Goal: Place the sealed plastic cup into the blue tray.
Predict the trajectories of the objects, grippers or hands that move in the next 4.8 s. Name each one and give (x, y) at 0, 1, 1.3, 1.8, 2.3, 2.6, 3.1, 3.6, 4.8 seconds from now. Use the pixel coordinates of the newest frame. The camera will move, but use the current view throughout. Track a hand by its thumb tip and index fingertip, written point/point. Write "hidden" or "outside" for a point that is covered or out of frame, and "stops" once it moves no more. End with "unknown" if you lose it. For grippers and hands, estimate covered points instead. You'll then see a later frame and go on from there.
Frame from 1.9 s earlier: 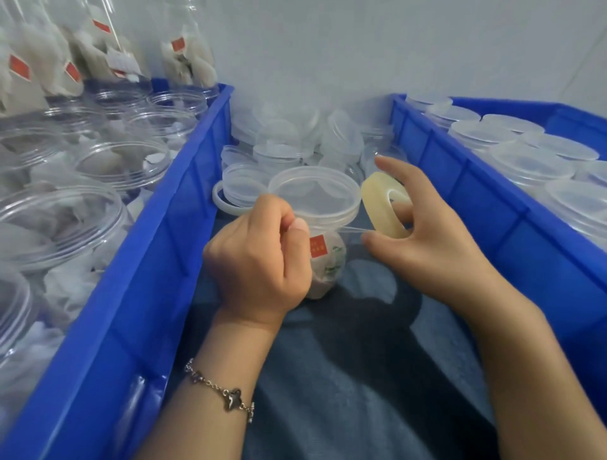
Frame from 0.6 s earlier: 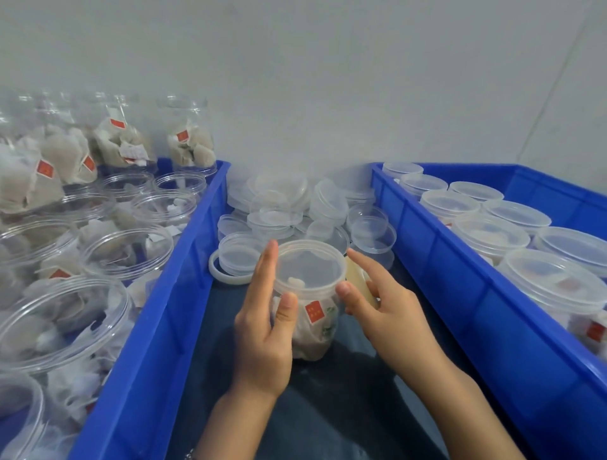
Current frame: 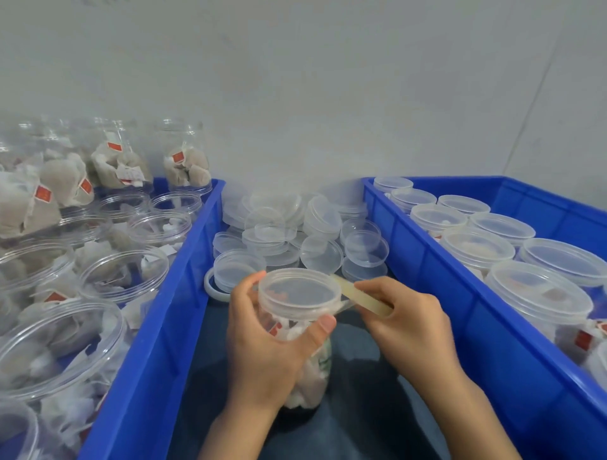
sealed clear plastic cup of tea bags: (300, 337) (337, 366) (339, 350) (307, 331) (288, 323) (269, 319) (258, 314) (289, 319) (333, 344)
roll of clear yellowish tape: (362, 296) (343, 286) (351, 285) (359, 291) (365, 289) (366, 284) (392, 267) (369, 279) (356, 282)
left hand: (333, 326)/(277, 270) (318, 299)/(325, 282) (332, 310)/(306, 279) (345, 319)/(266, 259) (309, 301)/(244, 263) (300, 298)/(230, 253) (302, 299)/(232, 252) (305, 303)/(247, 252) (332, 304)/(295, 259)
right hand: (361, 304)/(351, 290) (346, 308)/(361, 316) (349, 307)/(364, 314) (359, 321)/(355, 285) (356, 292)/(376, 302) (367, 294)/(388, 304) (405, 282)/(403, 294) (372, 291)/(389, 301) (361, 299)/(379, 274)

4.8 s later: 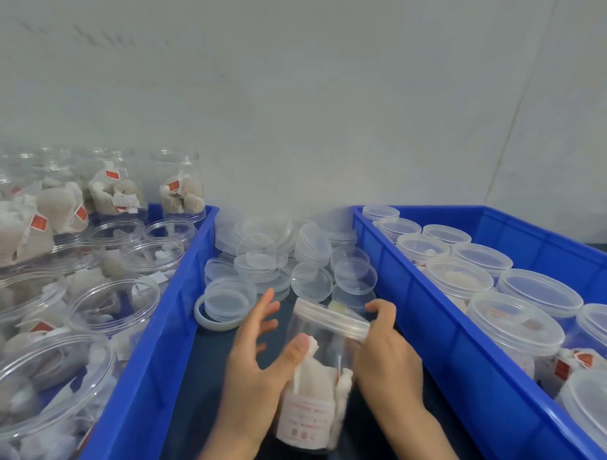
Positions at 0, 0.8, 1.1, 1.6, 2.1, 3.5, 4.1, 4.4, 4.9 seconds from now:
sealed clear plastic cup of tea bags: (320, 376) (269, 354) (275, 353) (342, 382) (320, 359) (311, 380) (305, 377) (302, 382) (299, 376)
roll of clear yellowish tape: (343, 311) (335, 326) (360, 310) (342, 301) (358, 304) hidden (369, 349) (379, 367) (359, 323)
left hand: (318, 336)/(284, 290) (303, 347)/(235, 287) (314, 351)/(237, 282) (359, 410)/(363, 317) (302, 320)/(295, 293) (332, 382)/(327, 311) (330, 364)/(333, 286) (330, 377)/(347, 320) (337, 340)/(323, 300)
right hand: (349, 328)/(365, 304) (326, 331)/(340, 332) (356, 319)/(377, 333) (351, 336)/(369, 342) (367, 317)/(372, 333) (346, 310)/(334, 316) (342, 362)/(346, 306) (363, 373)/(354, 332) (341, 330)/(335, 304)

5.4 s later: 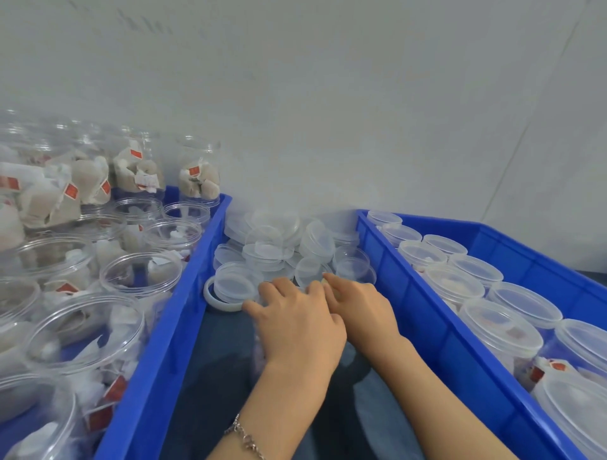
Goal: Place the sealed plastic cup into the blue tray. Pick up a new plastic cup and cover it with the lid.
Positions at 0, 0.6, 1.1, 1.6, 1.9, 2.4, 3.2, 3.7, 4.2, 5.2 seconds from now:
sealed clear plastic cup of tea bags: (280, 346) (275, 349) (269, 340) (285, 341) (369, 247) outside outside hidden hidden hidden
clear plastic cup of tea bags: (7, 218) (7, 218) (7, 218) (7, 218) (7, 218) (7, 218) (7, 218) (7, 218) (15, 203) (142, 163)
left hand: (319, 307)/(308, 293) (329, 303)/(315, 288) (356, 269)/(310, 253) (264, 307)/(277, 312) (365, 201)/(373, 224) outside outside (294, 309)/(276, 277) outside (140, 164)/(19, 109)
right hand: (324, 281)/(321, 284) (327, 264)/(327, 269) (313, 356)/(327, 337) (289, 357)/(307, 280) (363, 249)/(394, 188) outside outside (271, 324)/(272, 290) outside/(24, 197) (110, 224)/(126, 142)

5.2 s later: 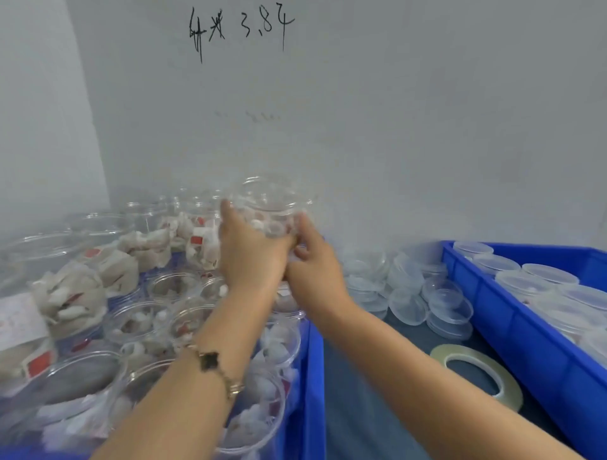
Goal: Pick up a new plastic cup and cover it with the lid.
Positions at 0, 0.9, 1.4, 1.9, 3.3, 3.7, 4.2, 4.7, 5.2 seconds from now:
clear plastic cup of tea bags: (267, 218) (397, 340) (406, 346) (432, 337) (418, 350) stops
translucent round plastic lid: (408, 306) (407, 306) (453, 303) (408, 325) (398, 332) stops
left hand: (300, 227)/(231, 200) (422, 356)/(364, 341) (447, 371)/(368, 330) (445, 355)/(374, 308) (449, 378)/(386, 322) (445, 381)/(381, 323) (448, 379)/(387, 323) stops
right hand: (286, 268)/(289, 213) (399, 328)/(395, 321) (469, 300)/(477, 291) (435, 326)/(437, 307) (448, 326)/(456, 302) (444, 328)/(455, 303) (452, 329)/(451, 306) (488, 334)/(475, 319) (455, 329)/(458, 309)

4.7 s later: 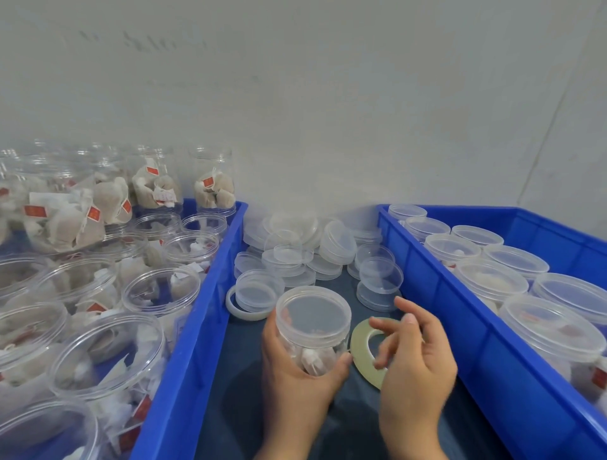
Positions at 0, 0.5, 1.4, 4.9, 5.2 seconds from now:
clear plastic cup of tea bags: (313, 344) (314, 345) (316, 348) (290, 331) (290, 327)
translucent round plastic lid: (313, 314) (314, 315) (316, 316) (290, 303) (290, 298)
left hand: (356, 370)/(291, 306) (358, 368)/(292, 306) (331, 337)/(301, 302) (344, 337)/(253, 296) (324, 341)/(261, 319)
right hand: (404, 312)/(391, 295) (367, 309)/(371, 285) (287, 355)/(328, 306) (355, 340)/(377, 310) (358, 339)/(363, 334)

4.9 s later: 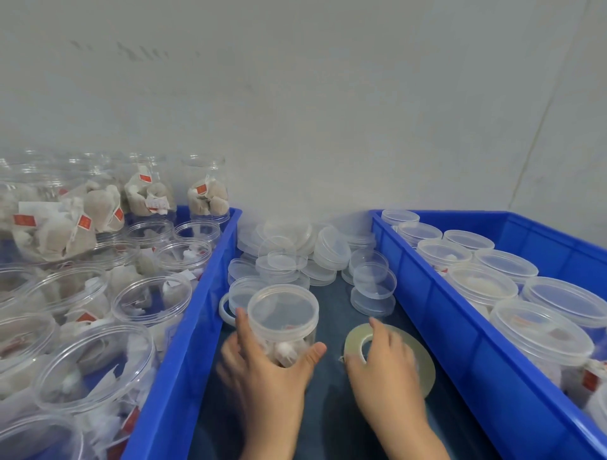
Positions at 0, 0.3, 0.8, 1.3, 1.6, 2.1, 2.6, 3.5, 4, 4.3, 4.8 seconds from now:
roll of clear yellowish tape: (389, 360) (386, 357) (360, 356) (364, 353) (362, 352) (362, 348) (361, 350) (367, 336) (357, 340) (349, 340) (346, 339)
left hand: (337, 344)/(246, 304) (317, 349)/(254, 326) (350, 363)/(349, 362) (353, 394)/(343, 400) (346, 401)/(334, 417) (330, 352)/(332, 369) (348, 367)/(347, 368) (265, 337)/(270, 337) (261, 332)/(262, 339) (253, 332)/(256, 339) (259, 323)/(251, 330)
right hand: (348, 346)/(369, 316) (351, 346)/(356, 341) (361, 326)/(358, 335) (372, 327)/(368, 335) (374, 328)/(368, 346) (367, 321)/(362, 343) (360, 323)/(355, 335) (349, 348)/(360, 303) (341, 336)/(363, 303) (333, 337)/(354, 305) (330, 338)/(349, 310)

